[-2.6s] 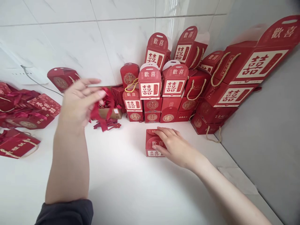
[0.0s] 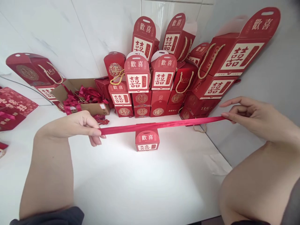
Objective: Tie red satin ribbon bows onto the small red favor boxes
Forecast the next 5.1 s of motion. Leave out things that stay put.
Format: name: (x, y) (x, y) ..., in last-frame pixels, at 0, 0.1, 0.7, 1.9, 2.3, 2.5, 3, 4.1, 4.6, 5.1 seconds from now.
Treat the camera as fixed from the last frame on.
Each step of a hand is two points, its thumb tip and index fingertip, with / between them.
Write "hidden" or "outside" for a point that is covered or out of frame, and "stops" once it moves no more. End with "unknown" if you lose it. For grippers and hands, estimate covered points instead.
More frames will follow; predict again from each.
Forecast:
small red favor box: (147, 138) (147, 138) (147, 138) (139, 140) (140, 140) (139, 140) (136, 138) (134, 142) (138, 144) (143, 149)
red satin ribbon: (160, 125) (165, 128) (152, 134) (167, 161) (167, 162) (167, 162) (165, 161) (154, 157) (154, 158) (156, 160)
left hand: (106, 136)/(103, 141) (117, 128)/(115, 135) (147, 141)/(144, 138) (139, 135)/(146, 128) (142, 133)/(146, 130) (143, 131)/(142, 134) (129, 127)/(129, 130) (135, 127)/(135, 130) (133, 137)/(136, 130) (134, 137)/(136, 136)
right hand: (224, 115)/(220, 108) (213, 120)/(211, 118) (157, 139)/(150, 130) (147, 132)/(151, 132) (147, 136)/(147, 134) (144, 133)/(147, 132) (148, 127)/(150, 127) (142, 131)/(140, 124) (143, 129)/(149, 127) (141, 130)/(144, 131)

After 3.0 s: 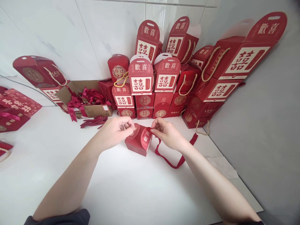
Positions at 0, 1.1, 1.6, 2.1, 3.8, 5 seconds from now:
small red favor box: (139, 140) (136, 144) (141, 146) (145, 151) (148, 152) (145, 144)
red satin ribbon: (170, 164) (159, 160) (159, 161) (160, 163) (161, 154) (144, 136)
left hand: (133, 129)/(133, 133) (139, 130)/(139, 133) (137, 139)/(140, 132) (137, 139)/(140, 138) (140, 150)/(144, 137) (137, 130)/(131, 140)
right hand: (152, 129)/(154, 130) (146, 133)/(144, 126) (148, 132)/(153, 130) (145, 133)/(148, 134) (169, 154)/(169, 157) (178, 128)/(169, 132)

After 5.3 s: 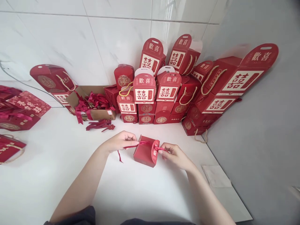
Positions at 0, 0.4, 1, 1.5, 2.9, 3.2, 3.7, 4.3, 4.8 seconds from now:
red satin ribbon: (146, 144) (147, 146) (148, 146) (146, 149) (138, 150) (139, 148) (138, 148) (141, 146) (145, 125)
left hand: (140, 143)/(135, 147) (138, 143)/(132, 147) (140, 149)/(137, 154) (136, 152)/(132, 155) (118, 129)/(125, 120) (130, 139)/(140, 129) (123, 120)/(124, 103) (116, 118)/(115, 106) (145, 123)/(141, 126)
right hand: (159, 150)/(161, 155) (171, 151)/(169, 159) (161, 148)/(160, 167) (164, 150)/(167, 157) (197, 117)/(205, 108) (171, 132)/(171, 134) (156, 160)/(155, 155) (181, 136)/(183, 137) (153, 120)/(152, 125)

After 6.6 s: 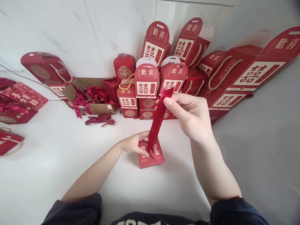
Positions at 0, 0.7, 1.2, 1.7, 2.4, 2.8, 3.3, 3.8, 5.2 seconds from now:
red satin ribbon: (157, 121) (159, 123) (157, 120) (152, 140) (153, 140) (149, 153) (126, 165) (145, 155) (157, 153)
left hand: (150, 159)/(159, 141) (150, 158)/(155, 150) (152, 151)/(155, 150) (153, 151)/(155, 152) (153, 150)/(155, 151) (153, 145)/(153, 151) (154, 150)/(153, 152) (155, 151)/(153, 153) (149, 146)/(149, 149)
right hand: (165, 99)/(165, 112) (168, 108)/(162, 116) (168, 93)/(162, 105) (159, 144)/(156, 146) (158, 137)/(159, 140) (138, 171)/(139, 176) (128, 172)/(137, 166) (164, 147)/(162, 144) (158, 145)/(154, 144)

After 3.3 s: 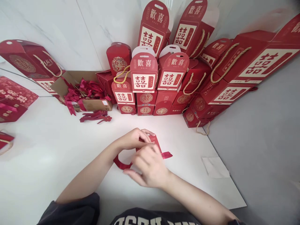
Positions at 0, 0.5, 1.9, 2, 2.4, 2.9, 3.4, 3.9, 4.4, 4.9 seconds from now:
small red favor box: (149, 146) (150, 150) (149, 153) (149, 152) (148, 149) (150, 150) stops
red satin ribbon: (123, 164) (143, 153) (155, 150) (156, 150) (156, 152) (155, 150) (156, 148) (157, 141) (157, 139) (153, 140)
left hand: (152, 148)/(151, 149) (153, 148)/(151, 150) (147, 143)/(147, 147) (146, 142)/(148, 145) (147, 144)/(151, 143) (147, 145)/(153, 145) (148, 146)/(152, 146) (148, 145)/(152, 146) (148, 146)/(153, 146) (149, 148)/(154, 149)
right hand: (126, 171)/(135, 164) (163, 144)/(161, 141) (156, 143)/(152, 142) (156, 141)/(151, 141) (153, 142)/(150, 142) (157, 143)/(152, 139) (155, 140)/(152, 141) (165, 135)/(166, 132) (169, 137)/(162, 132) (152, 136)/(152, 141)

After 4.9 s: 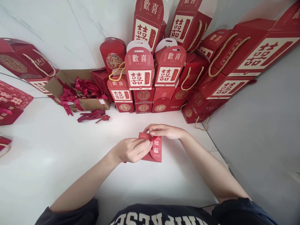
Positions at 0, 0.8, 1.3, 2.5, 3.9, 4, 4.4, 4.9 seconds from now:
small red favor box: (150, 148) (150, 148) (150, 148) (146, 148) stops
red satin ribbon: (152, 137) (154, 139) (150, 142) (146, 145) (147, 144) (146, 144) (142, 144) (144, 141)
left hand: (148, 146)/(152, 146) (146, 144)/(152, 144) (147, 149)/(140, 147) (143, 149)/(136, 152) (145, 143)/(146, 144) (145, 145)/(147, 143) (146, 150)/(148, 147) (146, 141)/(141, 140)
right hand: (150, 133)/(151, 139) (157, 137)/(158, 136) (160, 139)/(161, 137) (157, 147)/(161, 150) (162, 147)/(160, 150) (160, 147)/(156, 148) (148, 144)/(141, 144) (149, 136)/(149, 139)

